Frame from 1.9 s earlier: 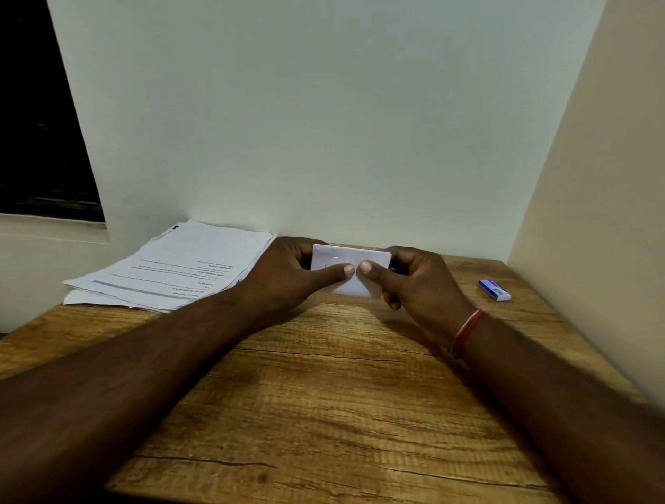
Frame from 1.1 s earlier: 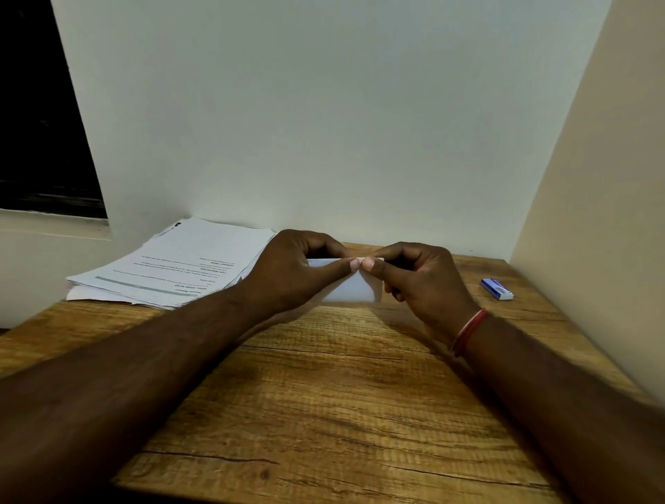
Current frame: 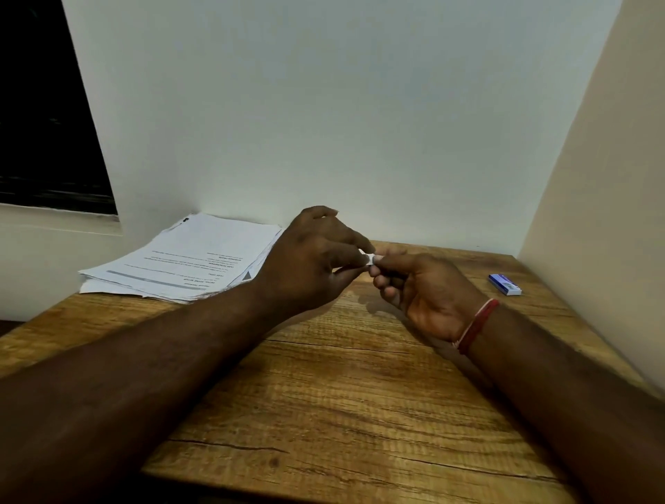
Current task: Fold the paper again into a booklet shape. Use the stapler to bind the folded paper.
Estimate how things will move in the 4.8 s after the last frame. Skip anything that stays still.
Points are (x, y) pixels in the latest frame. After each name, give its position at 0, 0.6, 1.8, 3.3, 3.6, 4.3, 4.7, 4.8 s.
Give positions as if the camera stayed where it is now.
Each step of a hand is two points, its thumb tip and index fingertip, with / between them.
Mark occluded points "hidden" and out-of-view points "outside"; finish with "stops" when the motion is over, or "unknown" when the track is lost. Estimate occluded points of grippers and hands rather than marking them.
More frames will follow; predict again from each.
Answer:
folded white paper booklet: (368, 259) (348, 241) (330, 236) (335, 227) (335, 228) (342, 220) (328, 218) (323, 220)
small metal stapler with blue tip: hidden hidden (434, 265) (374, 263) (372, 254) (382, 254) (364, 261) (358, 267)
left hand: (366, 261)/(364, 262) (365, 258)/(355, 237) (348, 257)/(336, 244) (353, 247)/(333, 224) (352, 249)/(340, 228) (356, 239)/(343, 218) (376, 240)/(377, 234) (376, 234)/(378, 255)
right hand: (376, 258)/(370, 261) (376, 260)/(378, 255) (411, 270)/(447, 289) (371, 257)/(367, 236) (367, 261)/(368, 235) (378, 251)/(377, 231) (363, 255)/(356, 244) (359, 261)/(351, 241)

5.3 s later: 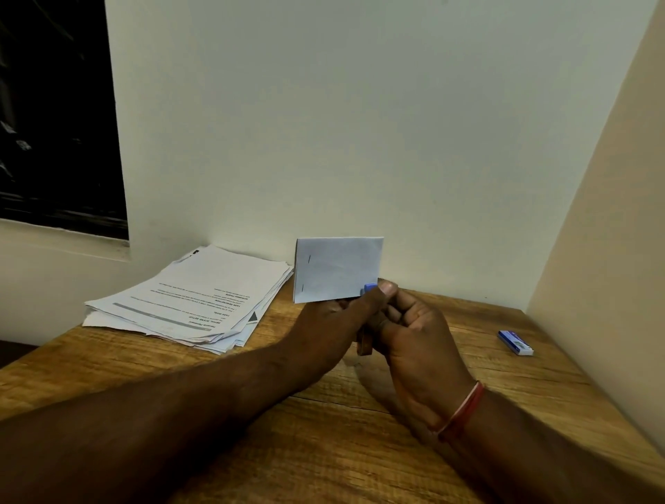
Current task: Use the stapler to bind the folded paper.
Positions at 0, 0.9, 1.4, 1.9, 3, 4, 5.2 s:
folded white paper booklet: (338, 269) (345, 258) (379, 292) (367, 307) (380, 292) (364, 307) (366, 314)
small metal stapler with blue tip: (368, 319) (414, 328) (405, 336) stops
left hand: (385, 281)/(383, 288) (356, 276)/(364, 291) (366, 278)/(368, 306) (367, 298)/(365, 290) (349, 265)/(365, 284) (380, 299)/(373, 298) (371, 303)/(370, 307)
right hand: (371, 308)/(363, 288) (401, 337)/(405, 314) (401, 291)/(399, 284) (396, 300)/(402, 275) (414, 295)/(411, 282) (399, 302)/(394, 283) (388, 316)/(384, 307)

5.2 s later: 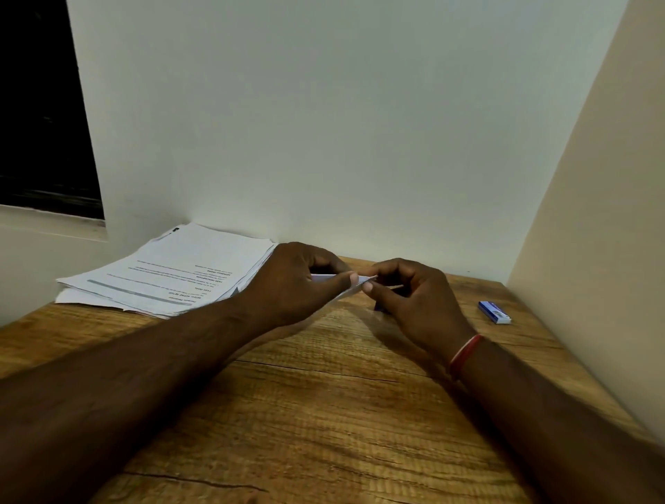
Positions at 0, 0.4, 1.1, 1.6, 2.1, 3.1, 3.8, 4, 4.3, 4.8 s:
folded white paper booklet: (348, 285) (348, 284) (341, 302) (340, 300) (345, 296) (334, 261) (353, 281) (350, 279) stops
small metal stapler with blue tip: (378, 307) (378, 307) (378, 307) (378, 307) (378, 307) (378, 292) (380, 295) stops
left hand: (353, 274)/(352, 278) (329, 293)/(355, 275) (354, 284)/(352, 279) (355, 281)/(355, 274) (349, 277)/(348, 274) (328, 256)/(326, 252) (348, 278)/(346, 281) (349, 282)/(347, 285) (354, 283)/(349, 287) (355, 280)/(351, 285)
right hand: (370, 286)/(366, 278) (385, 274)/(383, 271) (373, 282)/(370, 279) (373, 279)/(370, 281) (380, 273)/(375, 279) (379, 274)/(364, 293) (371, 277)/(358, 303) stops

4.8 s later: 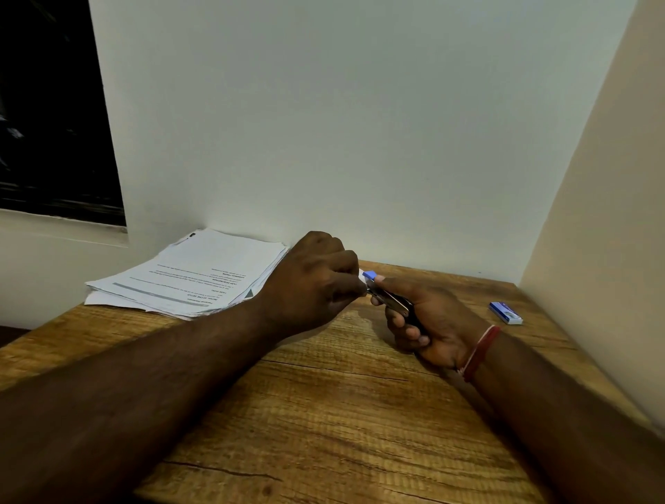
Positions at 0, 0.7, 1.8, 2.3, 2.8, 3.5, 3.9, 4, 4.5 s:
folded white paper booklet: (362, 276) (355, 285) (355, 289) (349, 276) (351, 290) (366, 288) (361, 281) (365, 275) (364, 272)
left hand: (365, 281)/(361, 285) (368, 289)/(365, 270) (354, 287)/(362, 273) (345, 274)/(347, 255) (351, 270)/(348, 273) (352, 267)/(350, 270) (344, 263)/(343, 265) (351, 269)/(344, 257) (358, 295)/(353, 272)
right hand: (377, 279)/(373, 303) (375, 278)/(374, 302) (372, 282)/(368, 303) (393, 270)/(387, 297) (388, 304)/(406, 304) (387, 268)/(390, 278) (372, 292)/(375, 277) (376, 287)/(380, 277) (372, 296)/(377, 276)

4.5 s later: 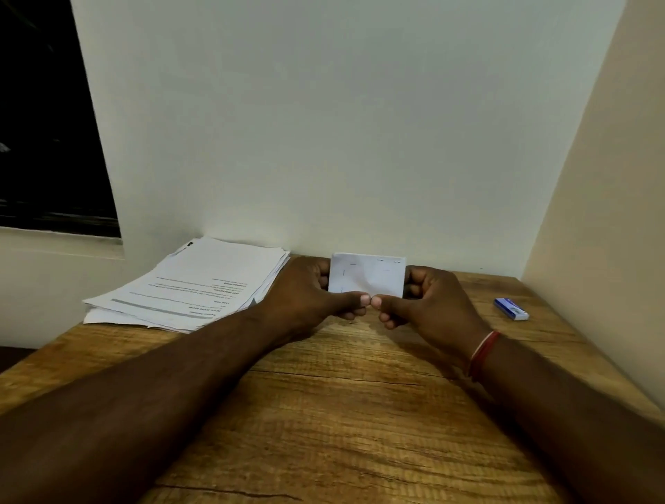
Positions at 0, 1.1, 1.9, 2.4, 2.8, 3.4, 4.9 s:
folded white paper booklet: (367, 276) (358, 284) (358, 299) (365, 299) (370, 293) (359, 274) (361, 273)
small metal stapler with blue tip: hidden hidden hidden hidden (411, 314) (391, 308) (388, 292)
left hand: (362, 300)/(356, 276) (362, 278)/(364, 273) (361, 276)/(360, 275) (361, 278)/(356, 282) (351, 274)/(350, 275) (339, 264)/(339, 264) (349, 277)/(361, 277)
right hand: (377, 301)/(381, 280) (376, 293)/(368, 284) (379, 285)/(377, 293) (388, 275)/(387, 277) (395, 271)/(394, 273) (384, 296)/(406, 292) (380, 281)/(370, 301)

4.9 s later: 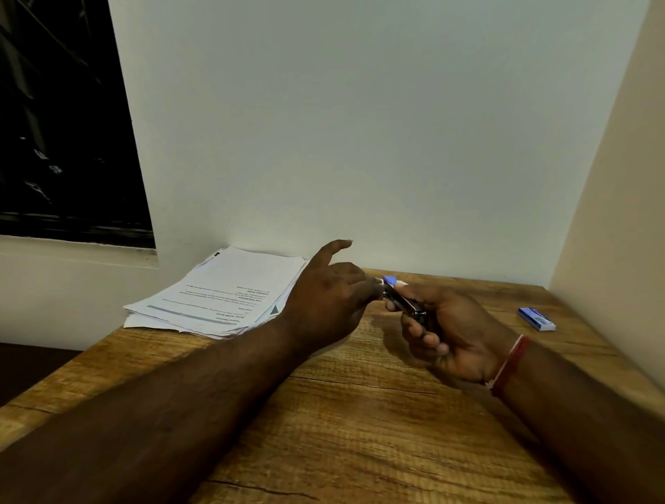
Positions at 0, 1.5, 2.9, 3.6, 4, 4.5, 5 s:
folded white paper booklet: (379, 282) (370, 253) (390, 285) (390, 310) (396, 303) (391, 288) (416, 276)
small metal stapler with blue tip: (404, 300) (379, 295) (398, 326) stops
left hand: (368, 285)/(379, 286) (380, 273)/(376, 267) (365, 258)/(372, 273) (380, 286)/(376, 285) (371, 282)/(368, 281) (359, 274)/(358, 274) (384, 292)/(390, 287)
right hand: (398, 289)/(388, 309) (385, 293)/(383, 314) (408, 281)/(405, 279) (403, 285)/(401, 285) (409, 281)/(410, 282) (414, 278)/(419, 269) (407, 277)/(401, 282)

